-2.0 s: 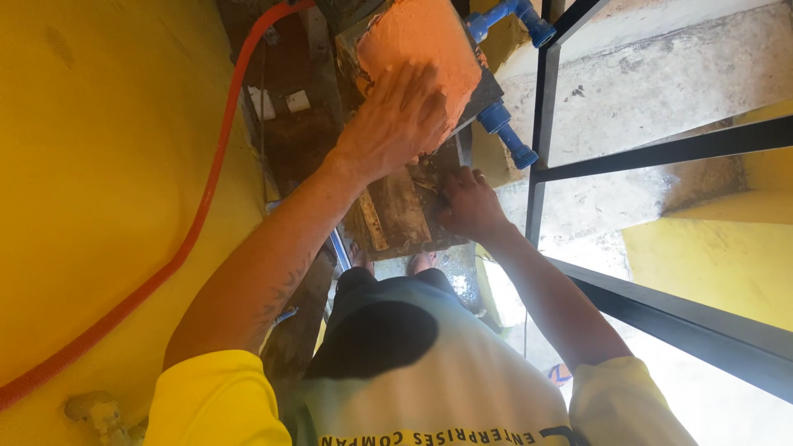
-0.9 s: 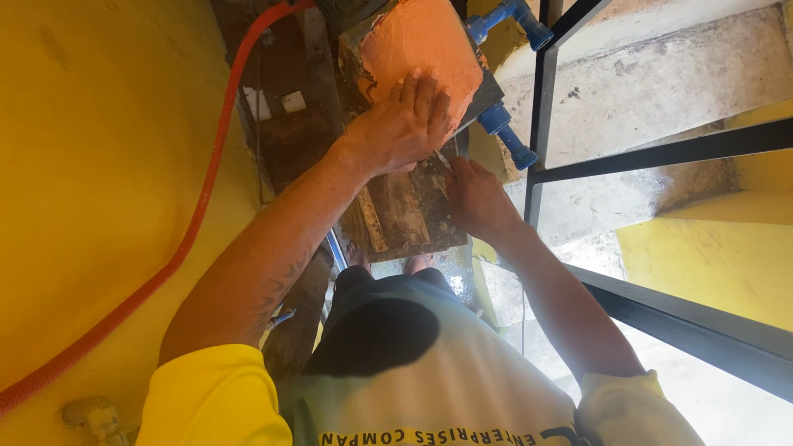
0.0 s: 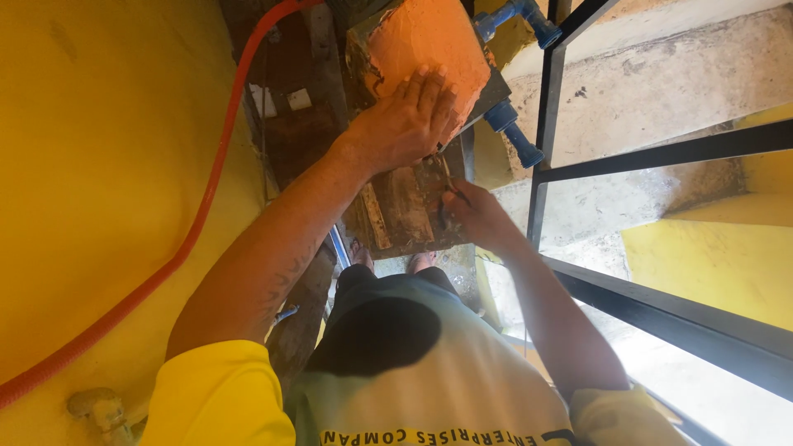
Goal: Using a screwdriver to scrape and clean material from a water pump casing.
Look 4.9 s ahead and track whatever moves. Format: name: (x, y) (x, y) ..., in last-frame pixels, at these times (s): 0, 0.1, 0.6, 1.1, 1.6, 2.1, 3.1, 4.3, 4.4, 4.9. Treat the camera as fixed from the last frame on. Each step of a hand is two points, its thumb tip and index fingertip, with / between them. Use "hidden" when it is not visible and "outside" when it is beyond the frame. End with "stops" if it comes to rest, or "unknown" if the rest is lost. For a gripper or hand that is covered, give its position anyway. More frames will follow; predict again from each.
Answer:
needle-nose pliers: (451, 185) (462, 179) (451, 153) (436, 164) (456, 160) (445, 155) (461, 174) (438, 149) (435, 154) (425, 170)
orange putty scrap: hidden hidden hidden hidden hidden hidden (432, 156) (417, 135) (420, 140) (418, 149)
left hand: (444, 121)/(444, 86) (433, 124)/(445, 85) (419, 143)/(451, 96) (415, 149)/(444, 99) (421, 149)/(457, 77) (418, 143)/(453, 76) (432, 160)/(407, 160) (424, 141)/(415, 145) (424, 141)/(416, 152) (421, 149)/(414, 160)
right hand: (446, 192)/(434, 193) (456, 190)/(455, 189) (448, 162)/(453, 170) (437, 166)/(429, 182) (447, 160)/(448, 173) (440, 158)/(445, 178) (456, 185)/(453, 187) (432, 163)/(434, 175) (428, 161)/(428, 178) (429, 165)/(414, 188)

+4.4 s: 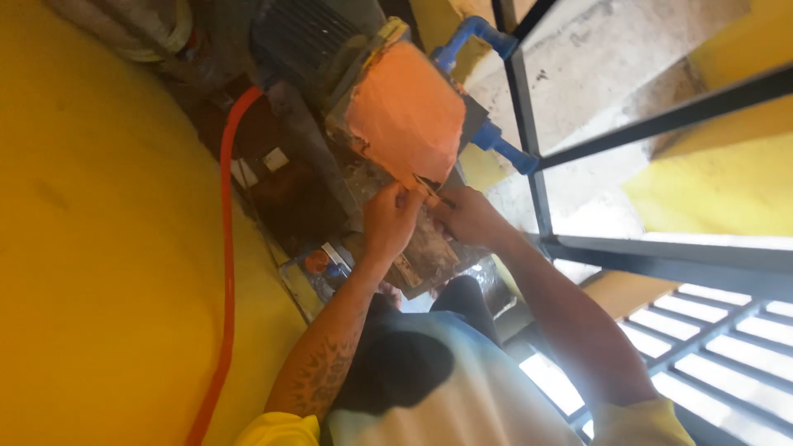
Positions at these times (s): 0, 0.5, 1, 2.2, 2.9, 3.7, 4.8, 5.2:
needle-nose pliers: (436, 195) (434, 216) (434, 188) (446, 212) (446, 129) (467, 222) hidden hidden
orange putty scrap: (418, 187) (419, 197) (418, 190) (415, 194) (354, 178) (373, 199) (438, 220) hidden
left hand: (422, 187)/(418, 198) (423, 198)/(419, 207) (422, 195)/(429, 206) (413, 201)/(402, 202) (337, 171)/(348, 174) (380, 205)/(366, 188) (443, 231)/(438, 200) (456, 217)/(443, 194)
right hand: (431, 202)/(435, 215) (435, 208)/(428, 233) (439, 206)/(453, 207) (447, 227)/(452, 232) (430, 168)/(450, 129) (464, 233)/(470, 217) (445, 231)/(442, 216) (503, 156)/(502, 145)

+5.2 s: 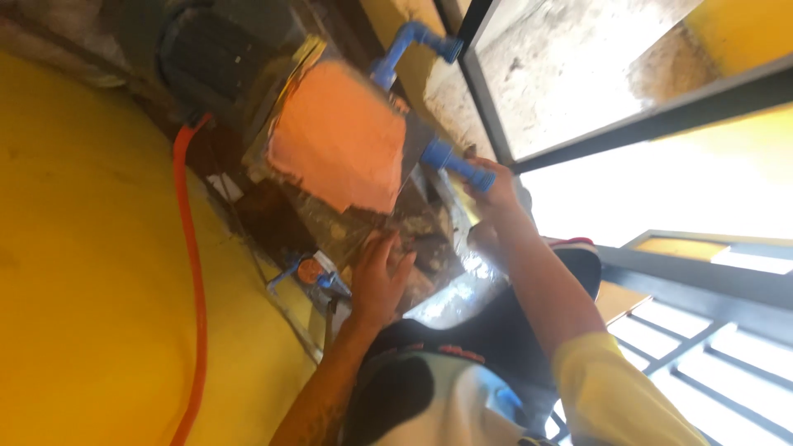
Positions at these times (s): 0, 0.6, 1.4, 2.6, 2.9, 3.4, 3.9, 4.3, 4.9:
needle-nose pliers: hidden hidden (431, 269) (399, 265) (402, 247) (402, 270) (392, 235) (383, 233) (371, 230)
left hand: (411, 255)/(395, 232) (429, 231)/(414, 203) (350, 222)/(349, 172) (353, 204)/(365, 166) (349, 209)/(366, 168) (348, 212)/(358, 173) (357, 197)/(364, 162) (352, 208)/(363, 165) (347, 225)/(351, 174)
right hand: (468, 173)/(468, 160) (446, 134)/(447, 134) (433, 231)/(441, 216) (416, 281)/(398, 266) (418, 269)/(408, 245) (420, 284)/(406, 270) (403, 251)/(398, 248) (385, 244)/(395, 240) (372, 242)/(394, 254)

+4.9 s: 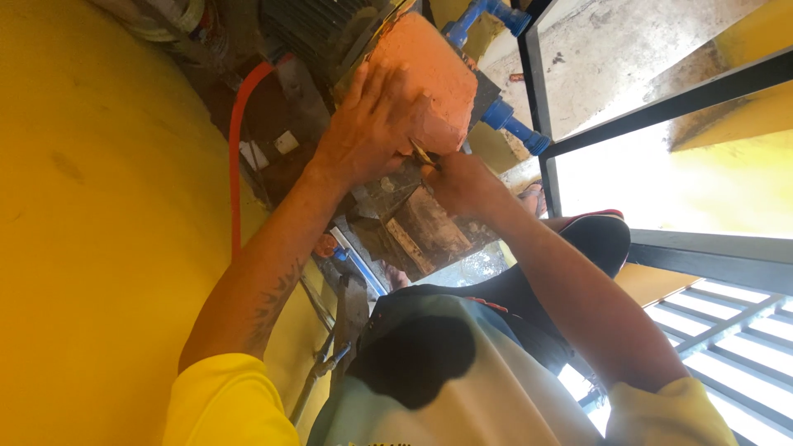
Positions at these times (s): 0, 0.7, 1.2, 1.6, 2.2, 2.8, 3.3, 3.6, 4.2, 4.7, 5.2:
needle-nose pliers: (425, 157) (419, 178) (418, 187) (434, 207) (432, 204) (432, 198) (465, 200) (509, 174) (527, 145) (528, 168) (445, 182)
orange putty scrap: hidden hidden (394, 154) (396, 160) (378, 149) (384, 171) (435, 186) (491, 159) hidden hidden hidden
left hand: (403, 150)/(422, 91) (397, 148)/(405, 100) (394, 171)/(390, 156) (405, 165)/(390, 138) (386, 150)/(379, 142) (372, 171)/(378, 165) (434, 189)/(433, 183) (491, 169)/(489, 151) (508, 131)/(495, 111) (517, 187)/(521, 176) (397, 168)/(380, 142)
right hand: (424, 170)/(439, 188) (418, 168)/(415, 193) (412, 188)/(413, 216) (437, 214)/(448, 221) (431, 211)/(443, 216) (433, 212)/(437, 202) (465, 211)/(468, 210) (508, 177)/(502, 182) (522, 152)/(514, 161) (528, 199)/(525, 184) (451, 199)/(458, 196)

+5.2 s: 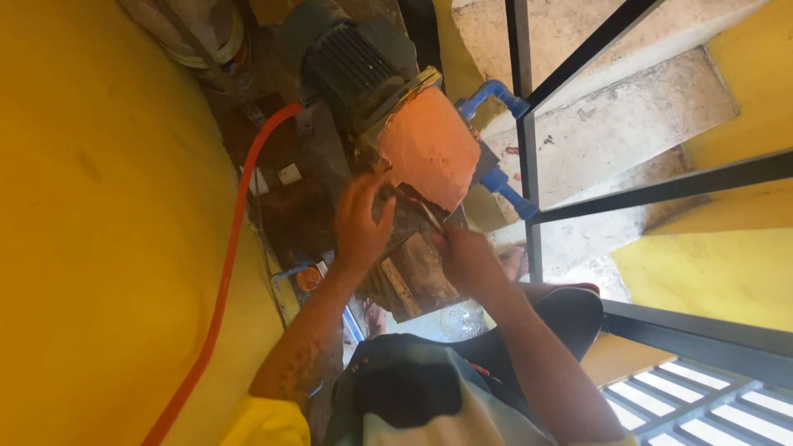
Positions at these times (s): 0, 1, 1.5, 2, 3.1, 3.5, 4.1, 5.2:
needle-nose pliers: (434, 221) (405, 197) (394, 193) (383, 226) (501, 178) (486, 175) (499, 234) (423, 234)
small orange putty strip: hidden hidden hidden (375, 203) (504, 165) (499, 165) hidden hidden
left hand: (393, 201)/(383, 176) (381, 177)/(377, 141) (378, 182)/(380, 142) (363, 197)/(388, 145) (412, 221)/(408, 219) (457, 237)/(454, 223) (383, 196)/(381, 190) (383, 183)/(383, 184)
right hand: (436, 236)/(443, 235) (411, 212)/(416, 201) (394, 204)/(402, 204) (386, 226)/(376, 247) (501, 176)/(485, 189) (491, 166)/(481, 167) (493, 244)/(487, 241) (429, 238)/(417, 248)

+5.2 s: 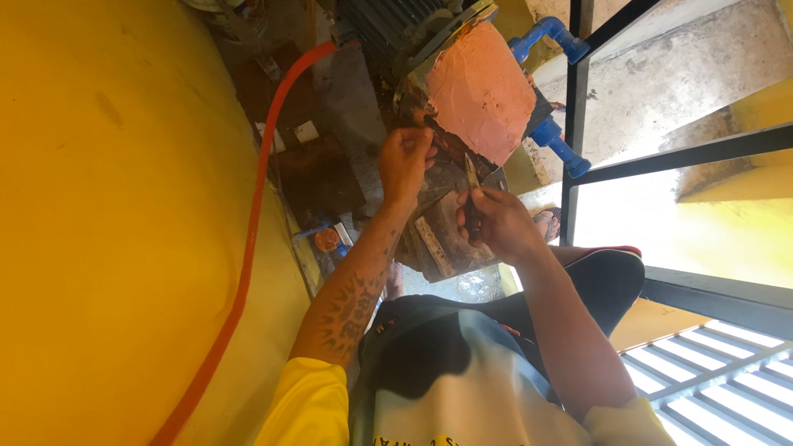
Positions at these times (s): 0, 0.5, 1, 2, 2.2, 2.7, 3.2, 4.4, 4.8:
needle-nose pliers: (472, 186) (499, 204) (504, 203) (480, 198) (475, 195) hidden hidden hidden hidden
wide scraper with wooden handle: (446, 239) (446, 239) (447, 236) (443, 220) (431, 193) (470, 178) (467, 164) (458, 157) (464, 158)
left hand: (427, 131)/(425, 134) (426, 132)/(423, 137) (432, 188)/(425, 178) (431, 215)/(426, 209) (425, 204)/(417, 201) (477, 193)/(460, 167) (486, 190)/(463, 163) (472, 184)/(448, 157) (483, 194)/(454, 161)
right hand: (478, 190)/(464, 202) (526, 181)/(501, 183) (488, 214)/(496, 208) (475, 213)/(483, 195) (477, 212)/(484, 195) (537, 164)/(556, 118) (496, 137)/(524, 80) (502, 139)/(529, 80) (490, 140)/(528, 78)

